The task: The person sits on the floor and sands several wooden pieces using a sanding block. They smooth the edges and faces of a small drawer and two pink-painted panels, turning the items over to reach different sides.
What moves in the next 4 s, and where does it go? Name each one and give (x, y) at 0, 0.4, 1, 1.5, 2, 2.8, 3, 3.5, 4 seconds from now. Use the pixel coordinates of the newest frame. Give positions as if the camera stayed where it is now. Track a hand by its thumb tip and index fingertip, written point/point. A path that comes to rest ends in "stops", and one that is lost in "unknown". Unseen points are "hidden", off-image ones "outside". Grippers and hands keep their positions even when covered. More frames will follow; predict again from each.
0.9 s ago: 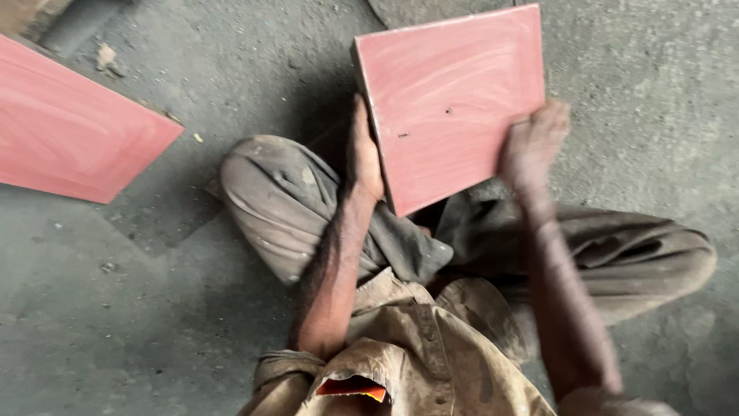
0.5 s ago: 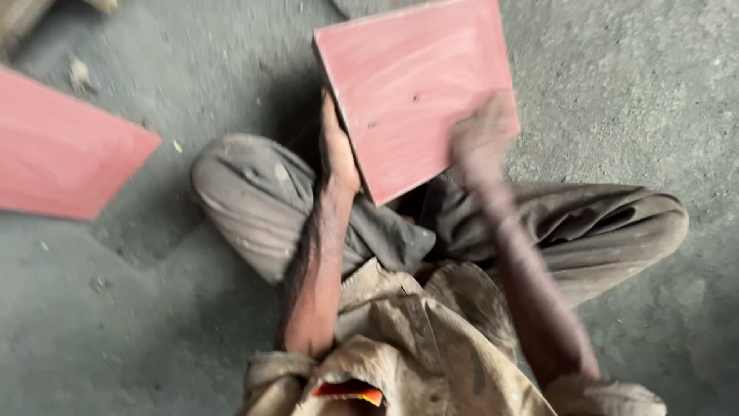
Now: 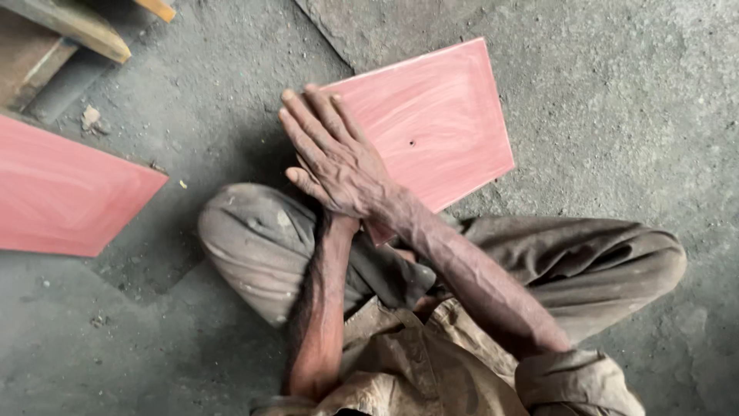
square pink panel: (416, 136) (415, 138) (414, 135) (423, 133) (441, 122) (408, 141) (413, 134) (419, 146) (409, 129)
left hand: (330, 145)/(349, 127) (331, 145)/(355, 127) (331, 140)/(354, 123) (339, 141)/(360, 122) (348, 136)/(364, 112) (329, 133)/(360, 117) (340, 135)/(359, 116) (333, 142)/(355, 121) (314, 139)/(359, 117)
right hand: (324, 153)/(319, 108) (479, 136)/(512, 119) (476, 123)/(513, 106) (431, 150)/(460, 117) (356, 201)/(363, 142) (475, 164)/(485, 148) (371, 206)/(370, 179) (378, 88)/(389, 42) (389, 233)/(402, 190)

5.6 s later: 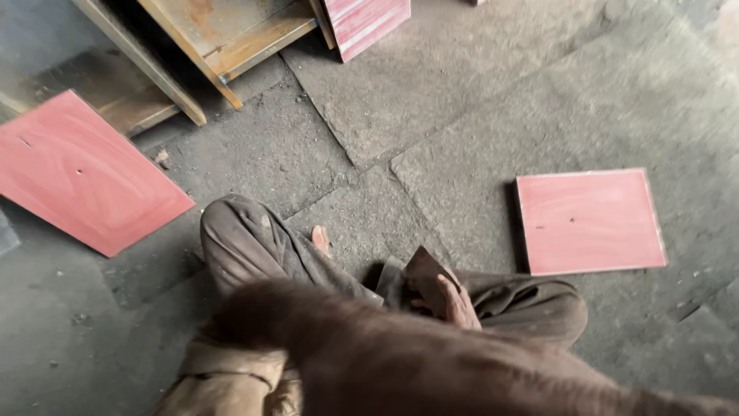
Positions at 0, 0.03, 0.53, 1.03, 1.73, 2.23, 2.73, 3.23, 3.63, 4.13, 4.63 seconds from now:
rectangular pink panel: (88, 176) (88, 176) (88, 176) (88, 176) (85, 171) (105, 192) (368, 144) (455, 189) (460, 191) (489, 197) (485, 190)
brown sandpaper piece: (427, 275) (429, 273) (443, 270) (455, 259) (465, 269) (446, 274) (456, 263) (544, 189) (508, 175) hidden hidden
right hand: (442, 275)/(433, 262) (443, 275)/(435, 262) (455, 276)/(461, 259) (465, 284)/(478, 258) (469, 258)/(460, 256) (456, 270)/(445, 264) (476, 276)/(477, 255) (518, 234)/(542, 199) (486, 206)/(510, 167) (483, 217)/(497, 177) (433, 231)/(422, 204)

